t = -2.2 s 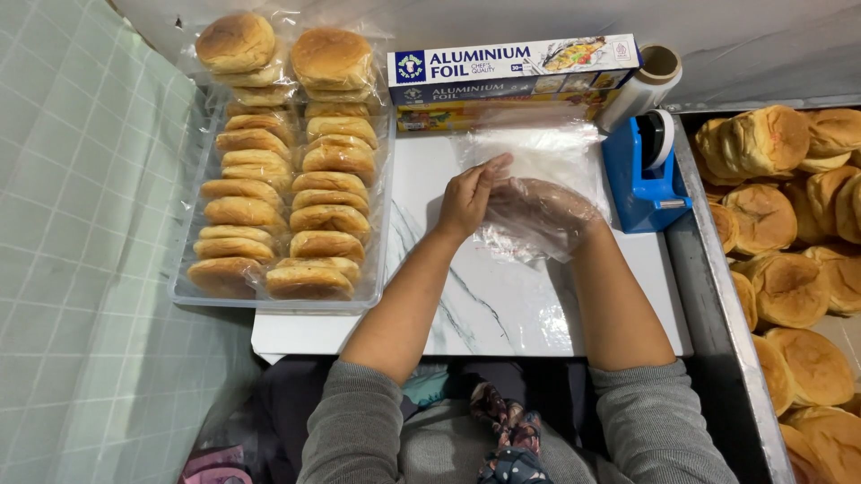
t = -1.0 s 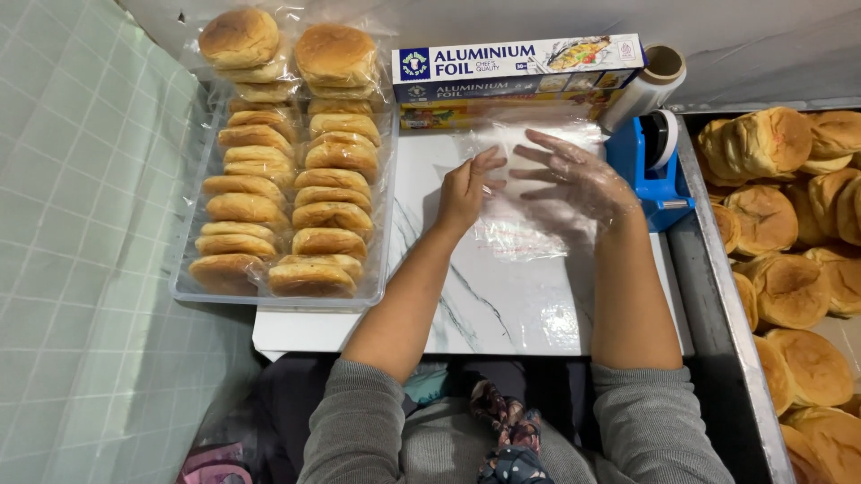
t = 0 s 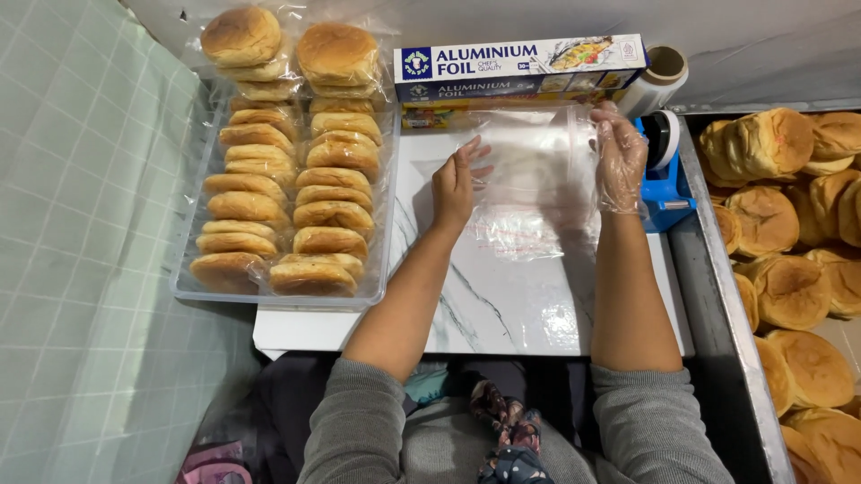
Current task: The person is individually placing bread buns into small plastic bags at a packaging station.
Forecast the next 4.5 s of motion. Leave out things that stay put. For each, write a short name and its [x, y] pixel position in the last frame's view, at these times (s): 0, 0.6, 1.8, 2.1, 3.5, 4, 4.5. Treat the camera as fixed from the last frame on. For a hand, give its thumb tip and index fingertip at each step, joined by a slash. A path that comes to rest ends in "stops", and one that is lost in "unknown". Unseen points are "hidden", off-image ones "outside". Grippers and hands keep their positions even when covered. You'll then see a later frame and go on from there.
right hand: [602, 118]/[591, 111] [608, 120]/[597, 136] [661, 107]/[654, 103] [798, 40]/[789, 35] unknown

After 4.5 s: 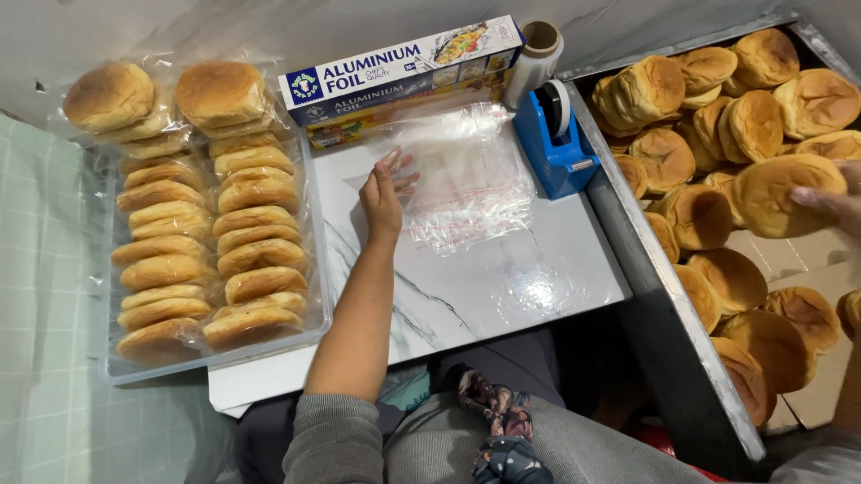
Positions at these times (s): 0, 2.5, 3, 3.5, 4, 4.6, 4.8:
round golden bun: [803, 317] [763, 190] [754, 195] stops
round golden bun: [770, 350] [770, 350] [770, 350] [774, 341] [799, 213] [633, 169] [633, 171]

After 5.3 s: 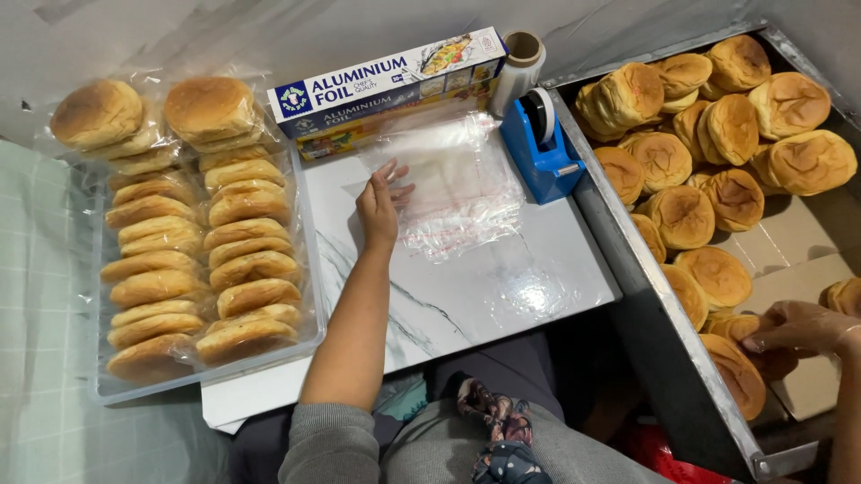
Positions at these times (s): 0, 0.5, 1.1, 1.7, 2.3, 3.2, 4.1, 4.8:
round golden bun: [755, 344] [784, 184] [671, 152] [671, 152] [671, 152] [671, 152] [671, 152] hidden
round golden bun: [733, 375] [733, 375] [733, 375] [736, 377] [775, 272] [634, 165] stops
round golden bun: hidden hidden hidden hidden [721, 372] [721, 372] hidden [689, 143]
right hand: [740, 346]/[762, 337] [776, 174]/[805, 141] [700, 149]/[714, 129] [709, 364]/[707, 347] [778, 266]/[771, 243] [695, 210]/[698, 205] unknown

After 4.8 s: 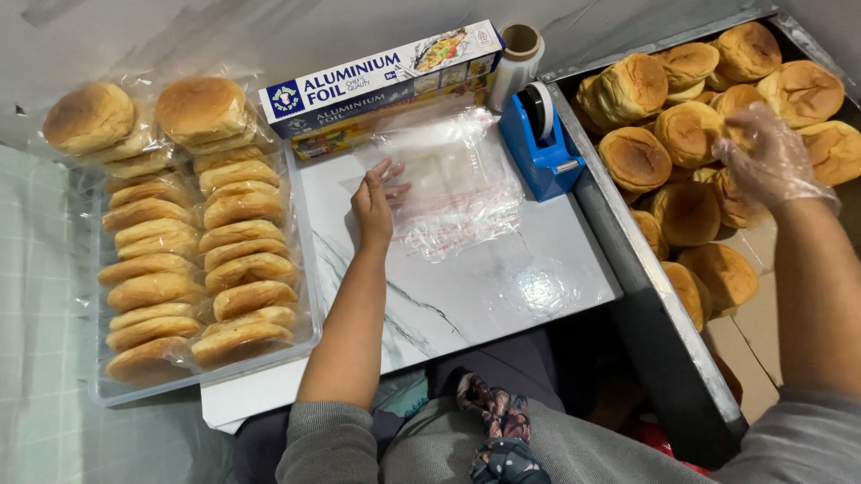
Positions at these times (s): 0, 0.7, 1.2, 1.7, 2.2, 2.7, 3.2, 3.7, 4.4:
clear plastic bag: [443, 161] [446, 162] [447, 162] [444, 162] [443, 158] [422, 159] [431, 156] [442, 158] [436, 167]
round golden bun: hidden hidden [721, 359] [667, 248] [592, 95] [460, 135] [512, 99] [468, 149] [432, 168]
left hand: [368, 173]/[388, 159] [370, 171]/[390, 158] [370, 171]/[390, 157] [367, 173]/[390, 159] [363, 171]/[387, 158] [346, 174]/[372, 158] [350, 176]/[377, 158] [349, 174]/[378, 157] [422, 193]/[412, 168]
right hand: [719, 147]/[723, 128] [725, 361]/[743, 358] [722, 398]/[689, 356] unknown

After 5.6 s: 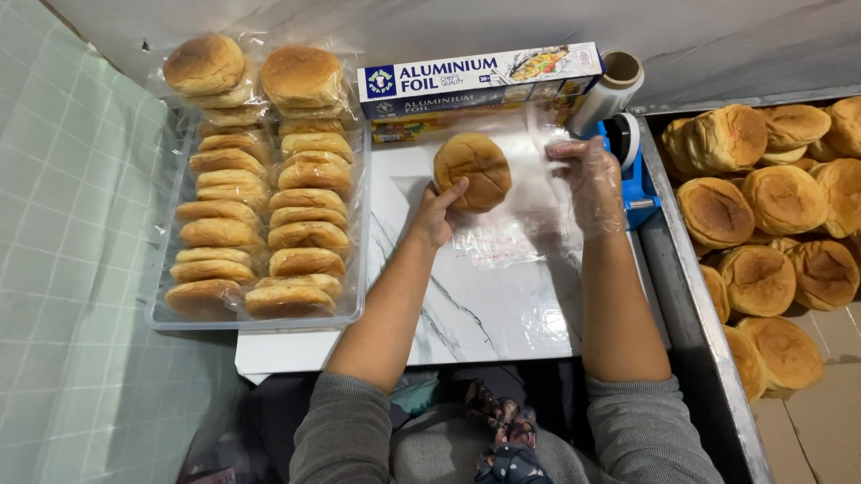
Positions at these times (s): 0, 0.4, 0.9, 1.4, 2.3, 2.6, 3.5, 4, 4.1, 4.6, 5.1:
clear plastic bag: [495, 168] [480, 154] [475, 151] [497, 160] [492, 198] [490, 194] [490, 189] [490, 186] [489, 187] [489, 158] [486, 170]
round golden bun: [472, 172] [455, 165] [452, 164] [489, 176] [487, 206] [482, 201] [484, 193] [483, 193] [484, 191] [483, 158] [479, 170]
left hand: [471, 176]/[463, 170] [451, 164]/[449, 161] [451, 169]/[451, 160] [460, 176]/[462, 156] [449, 163]/[461, 160] [434, 162]/[450, 159] [432, 161]/[448, 158] [433, 161]/[450, 159] [434, 160]/[450, 158] [438, 159]/[450, 153] [451, 164]/[449, 177]
right hand: [589, 135]/[553, 153] [536, 168]/[546, 168] [494, 180]/[495, 155] [506, 170]/[513, 162] [494, 196]/[493, 176] [518, 165]/[516, 158] [525, 160]/[530, 153] [543, 151]/[541, 150] [547, 151]/[542, 151] [551, 144]/[546, 152] [530, 150]/[535, 162]

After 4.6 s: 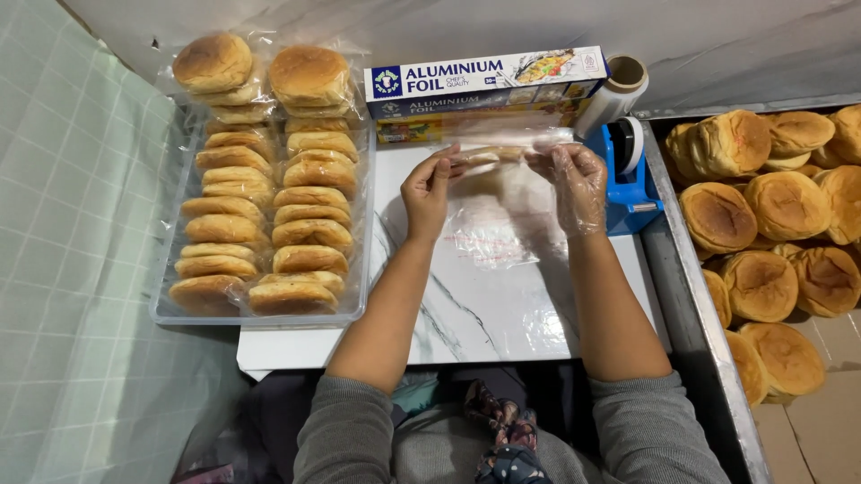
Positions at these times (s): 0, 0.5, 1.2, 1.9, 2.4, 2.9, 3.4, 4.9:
clear plastic bag: [495, 159] [492, 170] [493, 176] [497, 177] [490, 175] [517, 150] [482, 196] [285, 31]
round golden bun: [490, 159] [485, 170] [487, 176] [492, 177] [489, 174] [515, 150] [482, 196] [282, 32]
left hand: [445, 158]/[457, 153] [458, 164]/[455, 176] [463, 177]/[448, 198] [463, 192]/[454, 203] [462, 181]/[458, 198] [475, 179]/[454, 155] [484, 187]/[478, 175] [249, 18]/[261, 17]
right hand: [558, 145]/[552, 153] [537, 151]/[541, 163] [535, 161]/[544, 184] [552, 165]/[559, 160] [487, 202]/[487, 178] [517, 167]/[527, 153] [482, 196]/[485, 188] [547, 150]/[545, 160]

